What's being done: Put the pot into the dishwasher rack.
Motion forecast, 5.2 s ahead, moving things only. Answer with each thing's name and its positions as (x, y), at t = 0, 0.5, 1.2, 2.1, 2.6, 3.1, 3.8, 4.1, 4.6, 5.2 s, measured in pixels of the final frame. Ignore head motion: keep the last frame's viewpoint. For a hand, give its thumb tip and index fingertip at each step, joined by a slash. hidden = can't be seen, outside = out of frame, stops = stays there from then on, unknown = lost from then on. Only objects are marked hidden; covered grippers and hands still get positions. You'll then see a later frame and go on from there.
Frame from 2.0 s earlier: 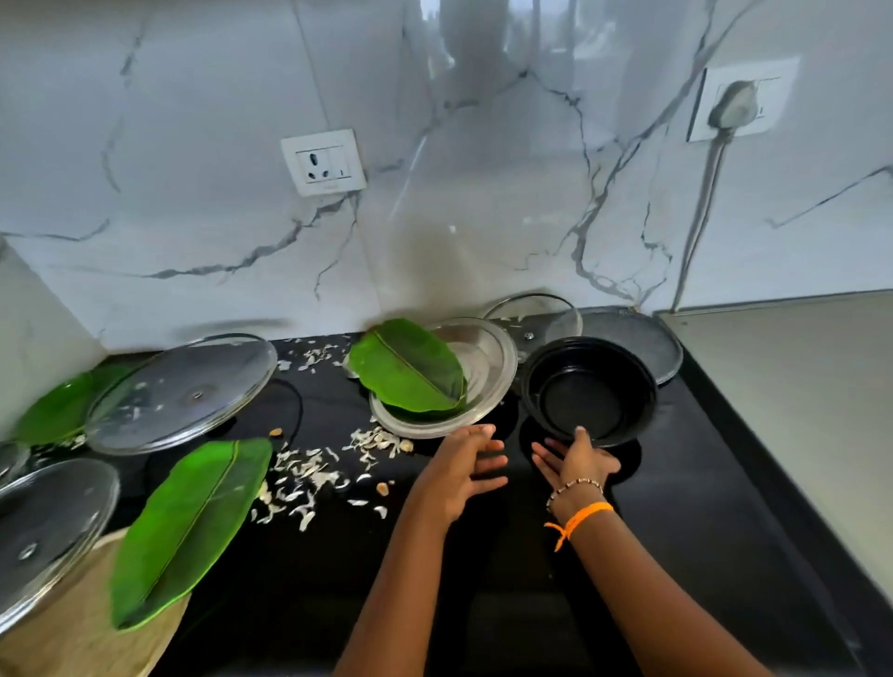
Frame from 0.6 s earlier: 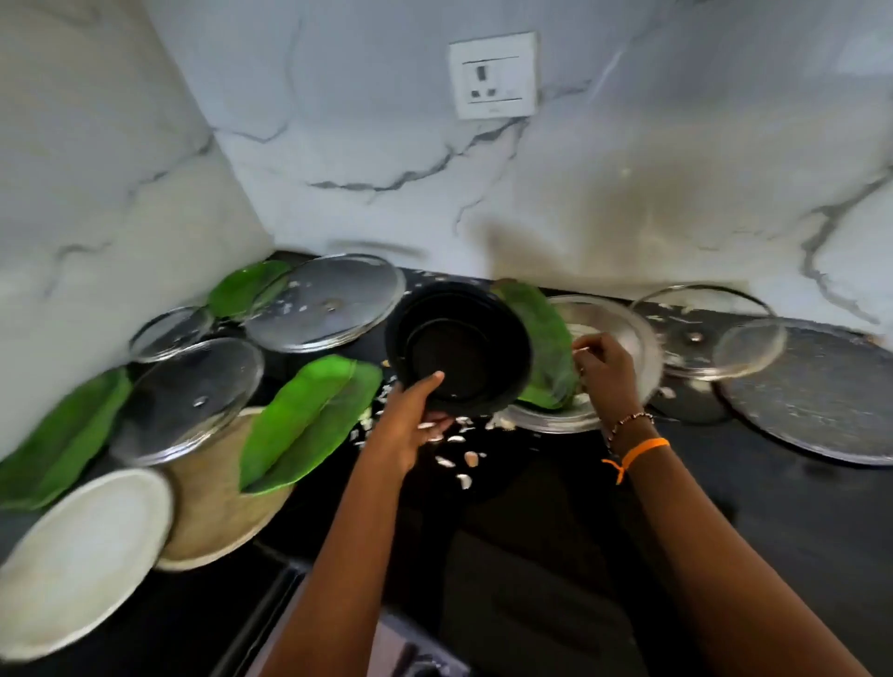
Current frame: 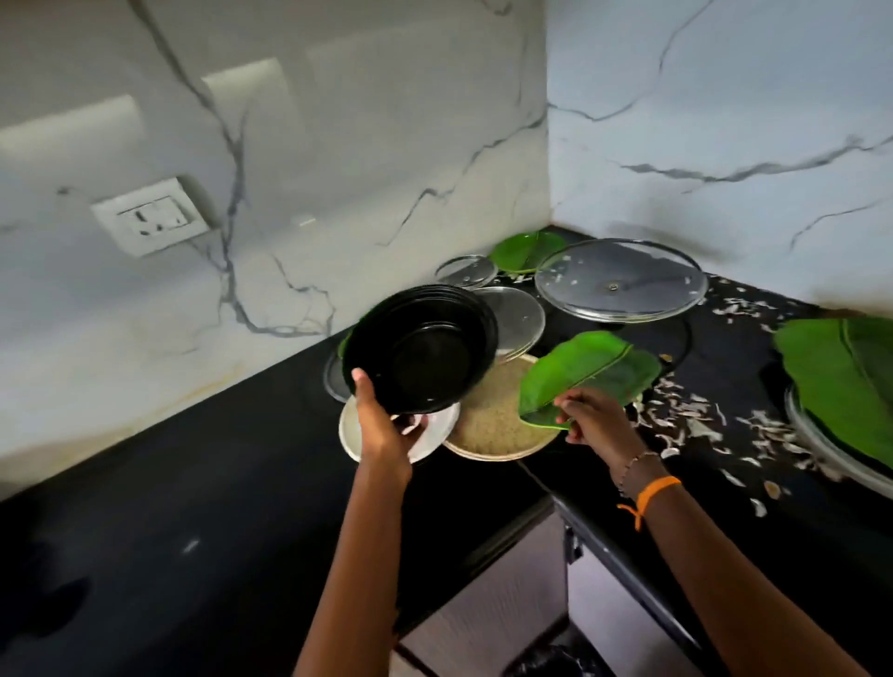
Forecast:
black pot: (420, 349) (387, 392) (469, 404) (761, 460) outside outside hidden hidden hidden hidden
green leaf-shaped plate: (589, 375) (581, 382) (615, 395) (663, 409) stops
left hand: (364, 369)/(390, 370) (335, 389)/(357, 404) (415, 394)/(434, 412) (680, 403)/(701, 437) outside outside unknown
right hand: (561, 404)/(557, 406) (493, 437)/(489, 432) (619, 455)/(612, 442) (874, 536)/outside outside unknown

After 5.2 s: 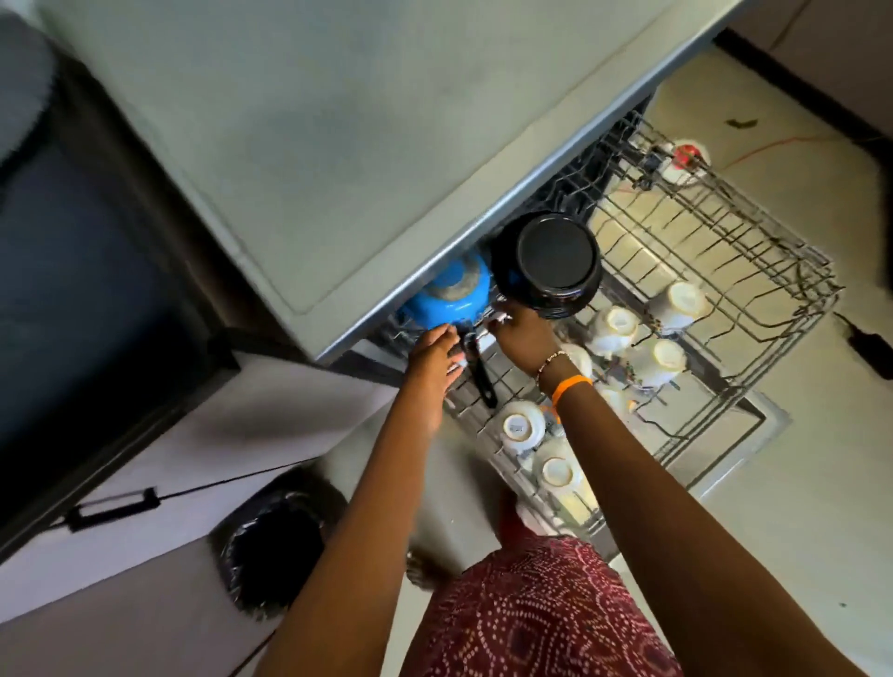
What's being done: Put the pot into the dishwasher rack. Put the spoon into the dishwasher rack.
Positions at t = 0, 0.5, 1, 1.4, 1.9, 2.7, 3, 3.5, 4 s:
left hand: (453, 336)/(458, 323) (93, 505)/(119, 487) outside outside outside outside outside outside outside
right hand: (486, 321)/(490, 307) (135, 496)/(147, 487) outside outside outside outside outside outside outside

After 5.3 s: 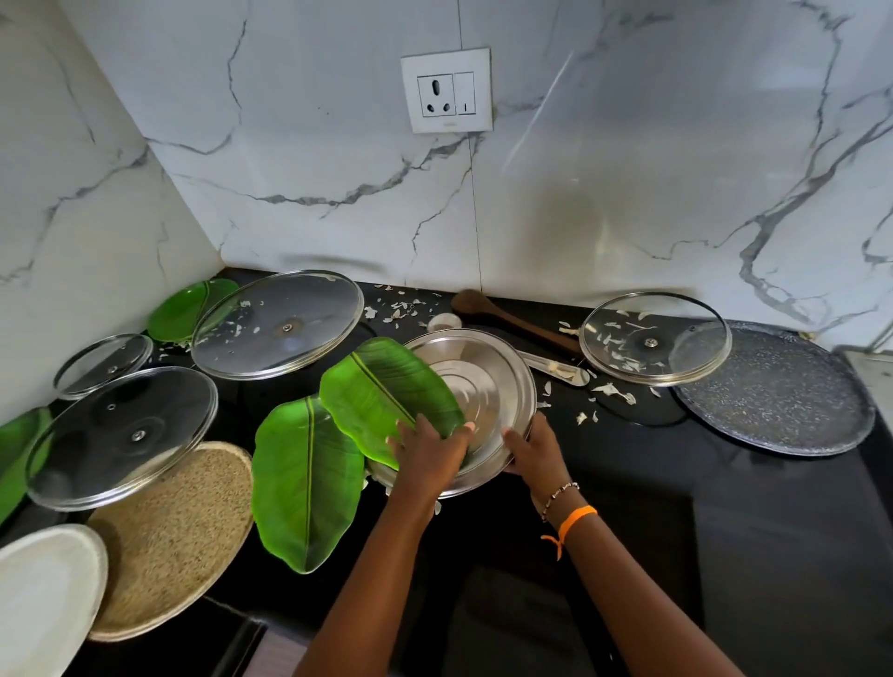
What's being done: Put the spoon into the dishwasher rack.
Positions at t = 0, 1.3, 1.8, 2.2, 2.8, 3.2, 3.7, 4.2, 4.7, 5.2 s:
wooden spoon: (513, 321) (514, 288) (527, 243) (556, 228) (631, 390) outside hidden hidden hidden outside
steel serving spoon: (523, 357) (523, 357) (504, 315) (521, 296) (578, 500) outside hidden hidden hidden hidden
left hand: (467, 421)/(417, 411) (531, 344)/(539, 326) (514, 325)/(522, 325) (503, 299)/(516, 296) (584, 478)/(596, 457) outside unknown
right hand: (501, 430)/(505, 418) (542, 318)/(541, 315) (546, 285)/(541, 275) (571, 285)/(567, 273) (595, 407)/(593, 413) outside unknown

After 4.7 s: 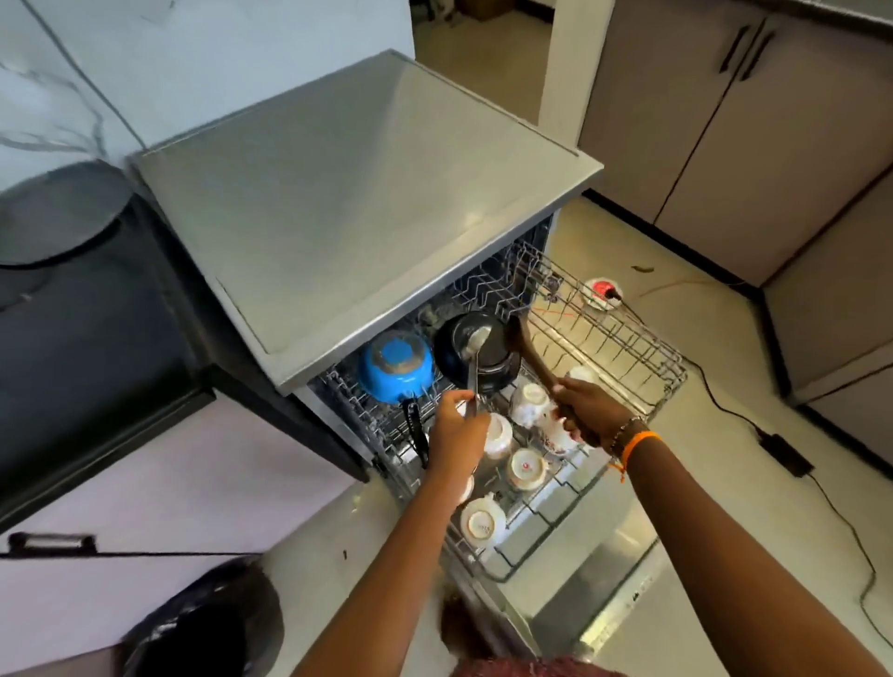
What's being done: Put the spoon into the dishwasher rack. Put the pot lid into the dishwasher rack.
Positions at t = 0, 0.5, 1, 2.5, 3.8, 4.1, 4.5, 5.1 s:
wooden spoon: (541, 370) (541, 320) (523, 290) (535, 307) stops
steel serving spoon: (473, 377) (488, 343) (507, 326) (509, 315) (516, 333) (516, 333) (516, 333) hidden
upper wire dishwasher rack: (509, 398) (509, 398) (509, 398) (509, 398) (509, 398) (503, 381) (490, 373) (452, 335)
left hand: (488, 412)/(481, 394) (508, 366)/(492, 359) (521, 349)/(517, 329) (513, 367)/(511, 328) (592, 512)/(575, 493) (560, 550)/(559, 519) (545, 554)/(542, 509) (500, 490)/(478, 430)
right hand: (556, 388)/(547, 390) (567, 334)/(553, 337) (551, 325)/(541, 302) (538, 343)/(529, 336) (600, 498)/(587, 489) (599, 498)/(582, 488) (580, 484)/(557, 473) (511, 408)/(496, 409)

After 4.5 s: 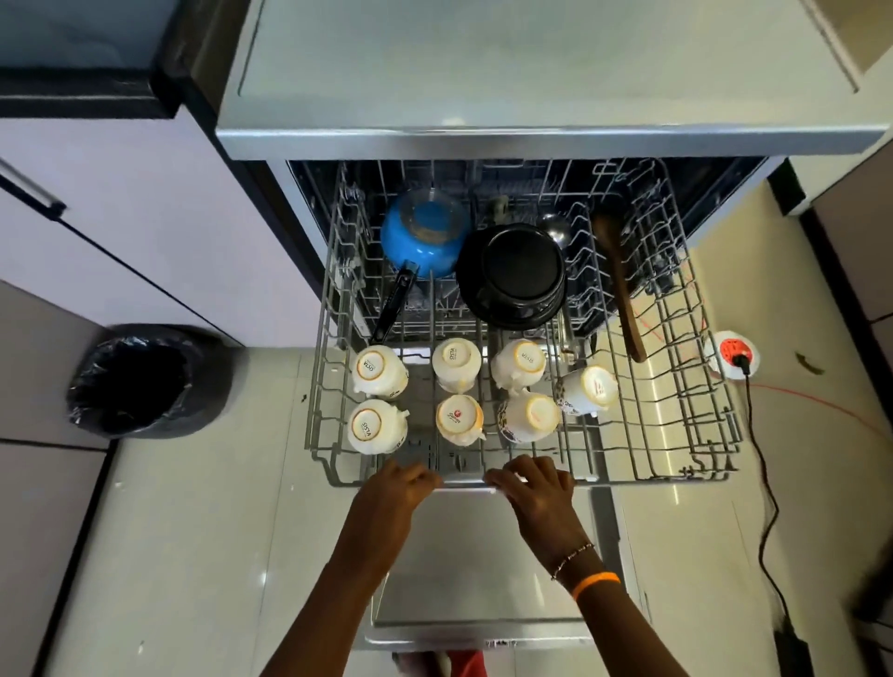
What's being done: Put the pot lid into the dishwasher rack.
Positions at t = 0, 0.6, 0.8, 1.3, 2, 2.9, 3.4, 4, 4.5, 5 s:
upper wire dishwasher rack: (516, 328) (508, 264) (511, 244) (502, 187) (501, 168) (483, 226) stops
lower wire dishwasher rack: hidden hidden hidden (477, 286) (477, 286) (480, 303) (487, 408) (474, 439) stops
left hand: (410, 536)/(441, 493) (430, 444)/(446, 368) (443, 413)/(451, 336) (425, 330)/(444, 261) (439, 313)/(446, 231) (440, 381)/(429, 339) (442, 528)/(446, 501) (421, 553)/(431, 543) (203, 530)/(217, 511) outside
right hand: (509, 504)/(488, 473) (499, 373)/(481, 361) (504, 342)/(487, 326) (510, 287)/(485, 235) (520, 264)/(486, 227) (477, 337)/(484, 323) (487, 496)/(492, 505) (457, 530)/(454, 533) (247, 488)/(215, 508) outside

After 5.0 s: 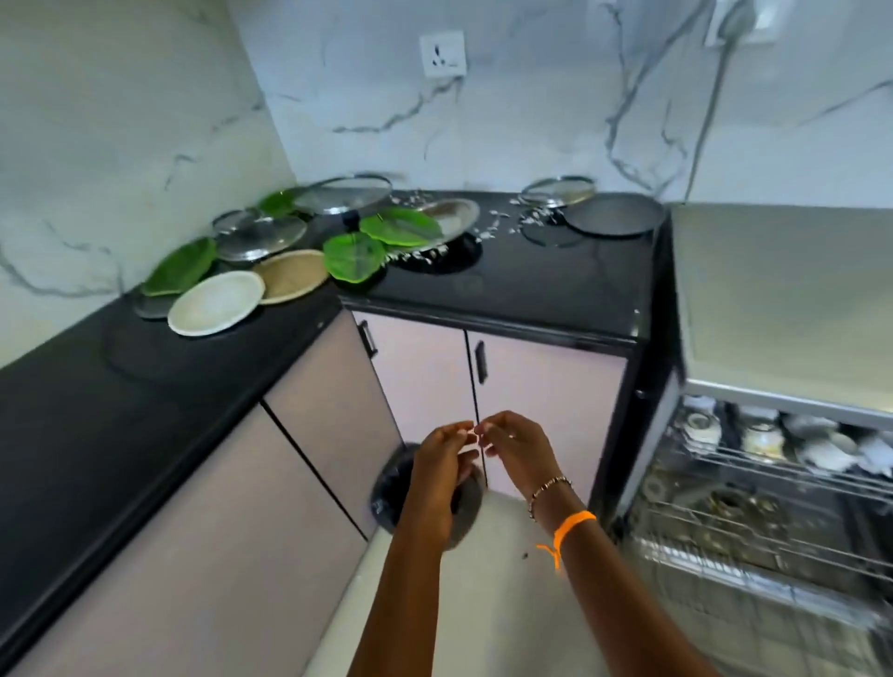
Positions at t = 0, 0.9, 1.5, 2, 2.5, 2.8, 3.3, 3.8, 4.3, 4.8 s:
large glass lid with brown knob: (343, 194) (343, 194) (343, 194) (343, 188) (342, 182) (337, 171) (355, 158) (502, 301) outside outside
medium glass lid with black knob: (260, 237) (260, 237) (260, 237) (260, 237) (263, 237) (264, 240) (311, 206) (449, 285) (596, 560) (688, 651)
left hand: (462, 431)/(477, 425) (386, 223)/(388, 219) (359, 210)/(365, 207) (297, 233)/(305, 240) (273, 239)/(275, 242) (275, 244)/(271, 246) (279, 220)/(285, 213) (404, 235)/(420, 243) (604, 483)/(612, 483) (684, 611)/(685, 590)
right hand: (484, 431)/(477, 435) (431, 235)/(425, 232) (398, 198)/(395, 195) (353, 196)/(355, 200) (357, 199)/(353, 193) (356, 187)/(353, 187) (360, 190)/(377, 194) (529, 358)/(537, 352) outside outside

